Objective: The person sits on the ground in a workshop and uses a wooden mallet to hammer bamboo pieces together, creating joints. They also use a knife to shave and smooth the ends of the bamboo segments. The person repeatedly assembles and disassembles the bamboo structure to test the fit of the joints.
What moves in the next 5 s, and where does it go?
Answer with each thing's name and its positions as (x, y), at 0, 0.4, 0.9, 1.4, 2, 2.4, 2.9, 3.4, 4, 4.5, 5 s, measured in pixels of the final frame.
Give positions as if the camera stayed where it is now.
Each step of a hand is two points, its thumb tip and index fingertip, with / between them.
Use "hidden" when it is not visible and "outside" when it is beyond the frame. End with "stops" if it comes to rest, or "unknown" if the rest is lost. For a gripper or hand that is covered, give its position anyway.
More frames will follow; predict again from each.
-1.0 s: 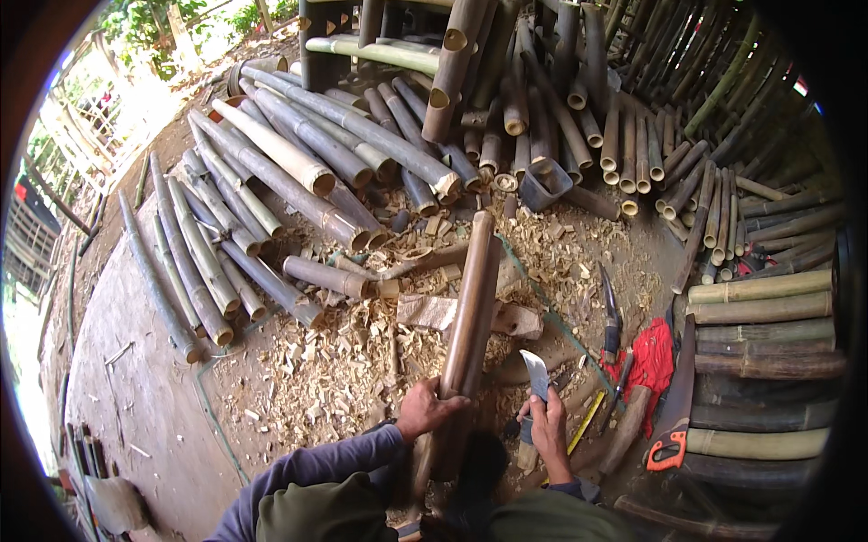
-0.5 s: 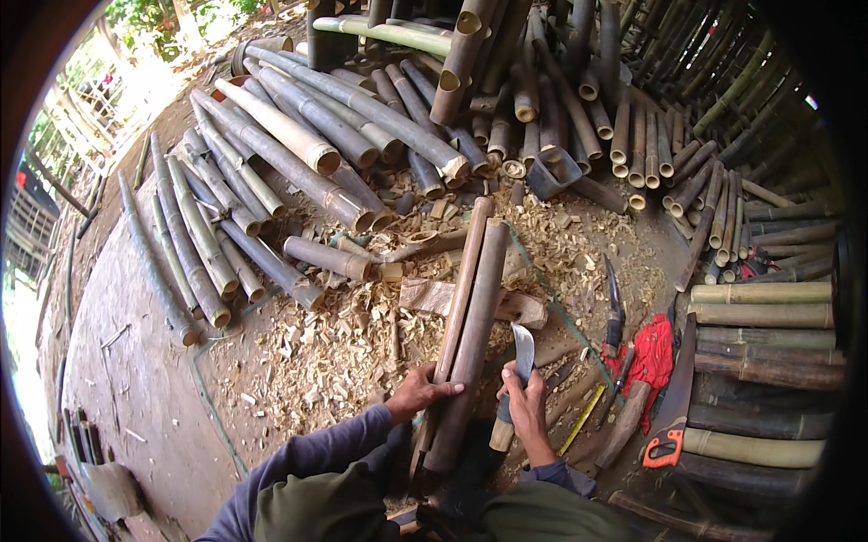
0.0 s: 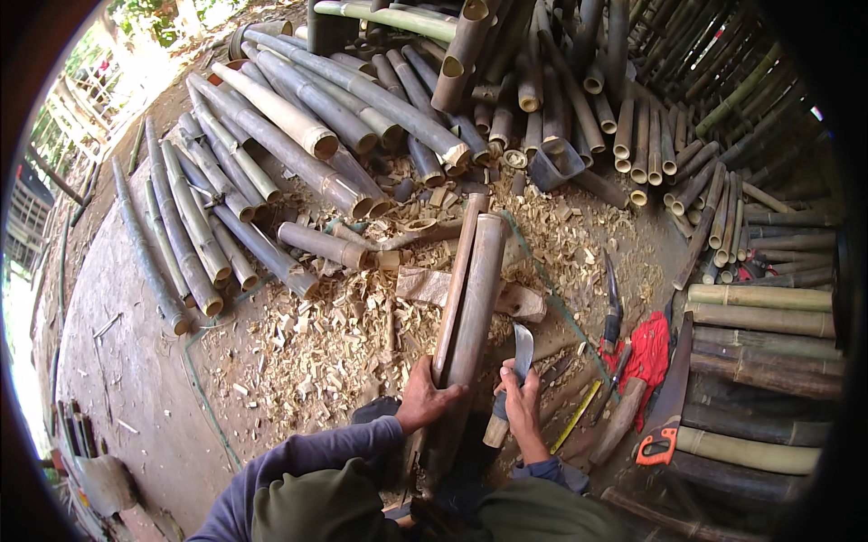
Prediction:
thin brown bamboo pole: (446, 329) (442, 323) (450, 332) (457, 338) (450, 347) (457, 336) (456, 337) (451, 335) (453, 330) stops
curved carving knife: (514, 379) (522, 380) (527, 365) (525, 304) (527, 296) (529, 300) (527, 298) (504, 343) (518, 318) (516, 284) (507, 279)
left hand: (462, 386)/(436, 361) (439, 377)/(429, 350) (452, 378)/(431, 354) (459, 386)/(433, 377) (462, 383)/(432, 378) (461, 385)/(430, 376) (459, 389)/(429, 378) (458, 389)/(431, 376) (461, 382)/(429, 370) stops
right hand: (504, 369)/(506, 365) (514, 371)/(513, 365) (529, 356)/(522, 351) (521, 304)/(529, 305) (521, 296)/(531, 295) (525, 301)/(531, 299) (523, 297)/(533, 300) (476, 330)/(491, 335) (514, 308)/(522, 299) (515, 284)/(525, 281) (513, 281)/(524, 282)

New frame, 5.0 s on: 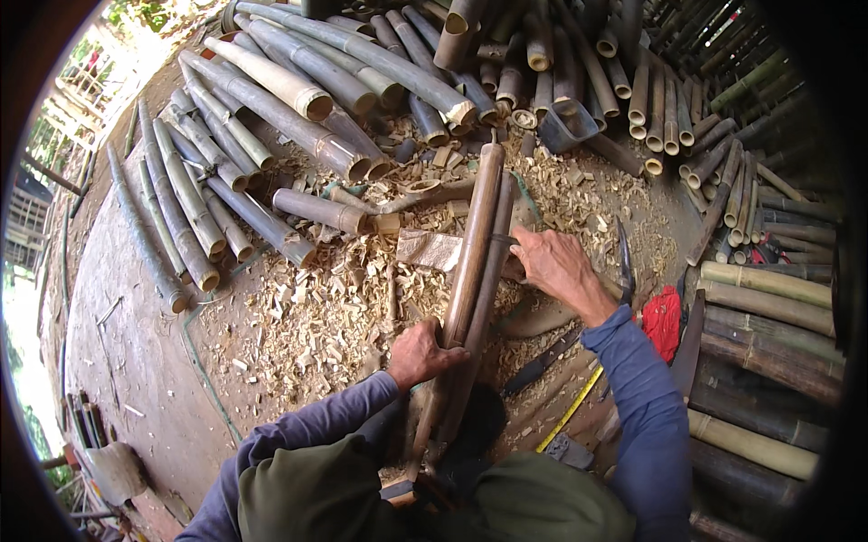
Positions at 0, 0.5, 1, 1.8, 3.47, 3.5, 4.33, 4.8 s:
thin brown bamboo pole: (464, 297) (468, 299) (460, 312) (459, 307) (469, 293) (469, 291) (472, 296) (448, 281)
thick brown bamboo tube: (483, 306) (486, 310) (481, 318) (479, 310) (487, 291) (487, 289) (490, 290) (486, 282)
curved carving knife: (515, 245) (536, 310) (512, 349) (574, 323) (529, 385) (526, 391) (509, 420) (600, 377)
left hand: (467, 356)/(433, 340) (469, 364)/(436, 348) (464, 377)/(434, 359) (463, 371)/(432, 354) (484, 352)/(449, 339) (483, 350)/(450, 339) (482, 348)/(451, 336) (451, 334)/(434, 329)
right hand: (522, 248)/(533, 249) (530, 311)/(536, 303) (506, 351)/(517, 348) (568, 320)/(570, 315) (523, 385)/(529, 387) (520, 390)/(527, 391) (499, 421)/(494, 407) (594, 367)/(616, 345)

